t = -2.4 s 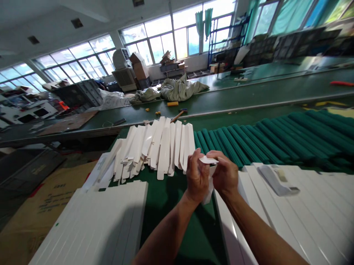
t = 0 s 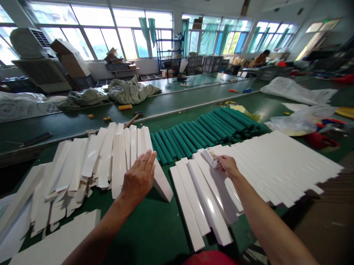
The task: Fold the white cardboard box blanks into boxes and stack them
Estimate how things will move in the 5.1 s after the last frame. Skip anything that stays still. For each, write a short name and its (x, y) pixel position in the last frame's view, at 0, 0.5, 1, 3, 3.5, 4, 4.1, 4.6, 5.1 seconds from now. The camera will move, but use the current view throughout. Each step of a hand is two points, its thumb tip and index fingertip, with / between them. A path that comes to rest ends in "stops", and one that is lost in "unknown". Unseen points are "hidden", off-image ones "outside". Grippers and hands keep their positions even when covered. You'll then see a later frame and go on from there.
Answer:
long white cardboard box: (159, 179) (161, 180) (160, 181) (173, 214) (174, 219) stops
long white cardboard box: hidden hidden hidden hidden (142, 150) (141, 156) (153, 164) (142, 174) (146, 179)
left hand: (153, 166)/(157, 153) (155, 167)/(159, 155) (161, 170)/(165, 159) (168, 177)/(158, 168) (150, 169)/(153, 166) (133, 149)/(132, 139) (136, 157)/(110, 137) (152, 184)/(145, 164) (141, 179)/(135, 170)
right hand: (215, 156)/(216, 159) (219, 160)/(220, 163) (211, 164)/(217, 167) (182, 166)/(183, 163) (167, 169)/(167, 165) (150, 171)/(145, 162) (146, 172)/(146, 166) (143, 188)/(142, 177) (191, 148)/(190, 150)

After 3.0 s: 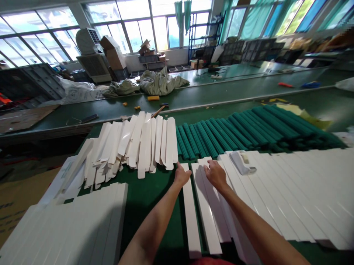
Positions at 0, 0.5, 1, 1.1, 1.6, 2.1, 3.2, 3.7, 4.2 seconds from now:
long white cardboard box: hidden (167, 141) (170, 147) (179, 157) (168, 164) (175, 171) (209, 153) (229, 164) (233, 176)
flat white cardboard box blank: hidden (177, 139) (187, 137) stops
left hand: (189, 172)/(180, 162) (172, 160)/(176, 158) (166, 139)/(165, 128) (167, 147)/(145, 124) (180, 176)/(173, 155) (171, 169)/(164, 160) (220, 157)/(202, 139) (246, 172)/(221, 147) (242, 176)/(225, 154)
right hand: (206, 165)/(207, 162) (189, 164)/(189, 160) (176, 163)/(172, 153) (172, 163)/(172, 157) (168, 177)/(167, 167) (220, 148)/(218, 150) unknown

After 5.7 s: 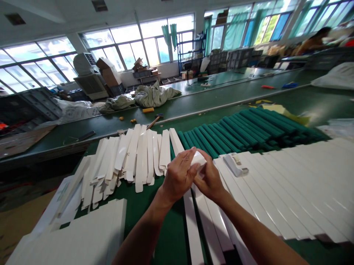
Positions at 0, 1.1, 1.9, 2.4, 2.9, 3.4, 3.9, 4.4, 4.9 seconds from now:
long white cardboard box: (198, 168) (196, 171) (200, 174) (198, 176) (194, 171) (196, 170) (198, 167) (196, 172) (205, 183)
left hand: (197, 166)/(199, 151) (193, 170)/(202, 156) (196, 169)/(205, 158) (193, 169)/(202, 157) (192, 164)/(197, 152) (197, 165)/(199, 150) (198, 166)/(193, 148) (193, 170)/(198, 153) (181, 172)/(174, 156)
right hand: (192, 171)/(199, 150) (188, 173)/(191, 149) (240, 160)/(241, 165) (243, 167)/(245, 171) (238, 172)/(245, 175) (220, 165)/(221, 165) (197, 158)/(209, 154) (198, 161)/(205, 164) (197, 175)/(204, 169)

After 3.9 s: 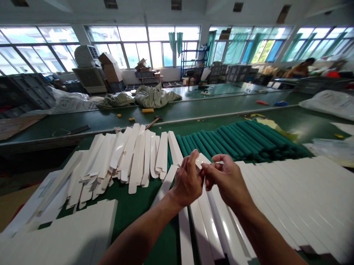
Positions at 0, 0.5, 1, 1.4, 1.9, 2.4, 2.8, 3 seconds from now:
long white cardboard box: (202, 171) (198, 177) (202, 188) (206, 216) (204, 210) stops
long white cardboard box: (163, 193) (163, 193) (163, 193) (162, 206) (145, 181) (154, 159) (160, 160) (159, 153)
left hand: (201, 170)/(198, 152) (195, 174)/(202, 157) (181, 175)/(175, 158) (159, 220)/(159, 201) (148, 188)/(158, 183) (166, 157)/(138, 147) (162, 150)/(151, 144) (162, 158)/(149, 149)
right hand: (202, 162)/(212, 160) (200, 166)/(206, 169) (195, 179)/(202, 174) (199, 192)/(200, 180) (173, 205)/(164, 179) (163, 181)/(169, 173) (167, 182)/(167, 171) (199, 157)/(201, 154)

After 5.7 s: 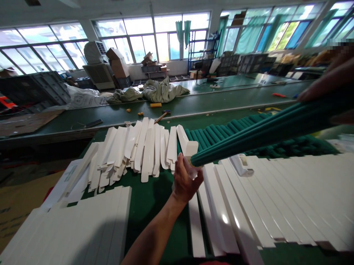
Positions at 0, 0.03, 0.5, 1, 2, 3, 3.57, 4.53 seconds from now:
long white cardboard box: (191, 163) (191, 164) (191, 166) (182, 166) (177, 166) (177, 170) (183, 170) (183, 166)
bundle of green rods: hidden hidden (197, 147) (182, 162) hidden hidden hidden hidden
left hand: (201, 171)/(181, 156) (201, 172)/(180, 157) (198, 168)/(179, 156) (188, 170)/(174, 158) (177, 161)/(176, 148) (178, 156)/(182, 148) (178, 161)/(185, 150) (178, 159)/(184, 150)

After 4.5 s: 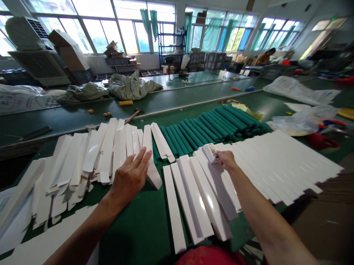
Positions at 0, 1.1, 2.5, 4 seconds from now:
long white cardboard box: (152, 169) (137, 175) (144, 171) (154, 214)
flat white cardboard box blank: (162, 142) (162, 142) (162, 142) (170, 151)
left hand: (147, 163)/(152, 152) (142, 162)/(144, 150) (151, 170)/(145, 157) (171, 170)/(165, 143)

